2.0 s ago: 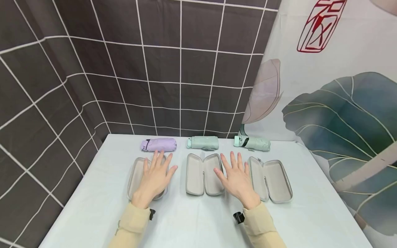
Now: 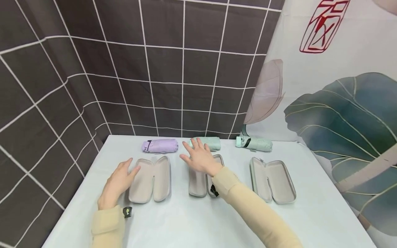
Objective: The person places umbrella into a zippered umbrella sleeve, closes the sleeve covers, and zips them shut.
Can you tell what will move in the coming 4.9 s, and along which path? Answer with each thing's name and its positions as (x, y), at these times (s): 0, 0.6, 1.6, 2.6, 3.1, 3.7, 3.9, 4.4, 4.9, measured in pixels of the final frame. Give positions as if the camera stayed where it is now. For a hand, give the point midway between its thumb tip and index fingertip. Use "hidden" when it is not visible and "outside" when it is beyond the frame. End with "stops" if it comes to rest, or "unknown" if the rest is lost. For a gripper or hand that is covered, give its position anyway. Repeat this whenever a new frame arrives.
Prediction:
purple folded umbrella: (161, 146) (161, 146) (159, 146) (159, 148) (162, 143) (167, 144) (169, 145) (168, 157) (164, 170)
left hand: (136, 162) (136, 172) (136, 176) stops
right hand: (184, 149) (173, 143) (164, 143) (164, 149) (168, 145) (173, 146) (175, 149) (174, 162) (171, 173)

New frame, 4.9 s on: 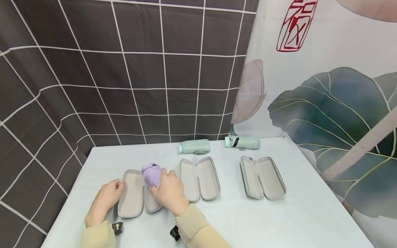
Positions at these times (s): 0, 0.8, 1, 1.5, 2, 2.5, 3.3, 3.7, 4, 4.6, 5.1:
purple folded umbrella: (153, 178) (155, 184) (155, 184) (155, 183) (156, 183) (155, 188) stops
purple zippered umbrella case with grey lining: (141, 192) (141, 192) (141, 192) (141, 192) (141, 192) (143, 190) (145, 189) (146, 188) (146, 188) (150, 187) (154, 187)
left hand: (122, 188) (124, 186) (124, 186) (125, 185) (126, 185) (126, 184) (128, 178) (133, 173) (137, 171) (148, 170) (156, 172)
right hand: (160, 180) (160, 189) (158, 190) (158, 188) (158, 187) (162, 183) (170, 181) stops

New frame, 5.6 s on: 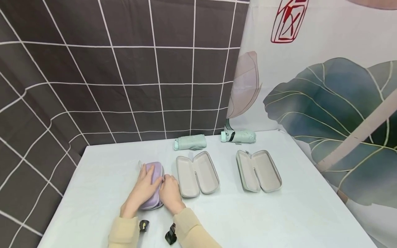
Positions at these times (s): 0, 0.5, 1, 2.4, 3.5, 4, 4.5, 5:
left hand: (158, 172) (159, 173) (160, 173) (142, 182) (142, 184) (141, 188) (137, 192) (132, 194)
right hand: (165, 180) (165, 180) (164, 181) (151, 183) (153, 188) (153, 190) (151, 188) (149, 191)

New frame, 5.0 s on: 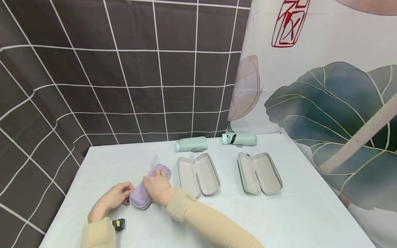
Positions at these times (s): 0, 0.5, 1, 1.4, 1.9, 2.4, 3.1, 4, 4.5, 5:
left hand: (134, 194) (133, 194) (127, 195) (124, 195) (119, 194) (119, 195) (120, 198) (119, 194) stops
right hand: (150, 192) (148, 191) (145, 191) (143, 190) (139, 190) (138, 191) (146, 190) stops

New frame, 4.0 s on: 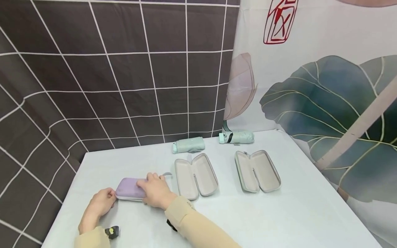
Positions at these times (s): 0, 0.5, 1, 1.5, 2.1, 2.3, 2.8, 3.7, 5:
left hand: (116, 198) (117, 196) (117, 196) (117, 196) (118, 196) (125, 196) (126, 195) stops

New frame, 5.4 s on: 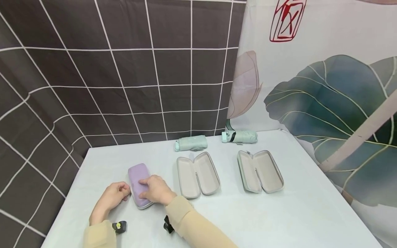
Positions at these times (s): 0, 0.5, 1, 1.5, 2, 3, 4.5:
left hand: (130, 192) (130, 196) (131, 195) (131, 196) (129, 198) (128, 202) (119, 201)
right hand: (140, 190) (138, 190) (142, 189) (143, 192) (142, 194) (141, 199) (136, 195)

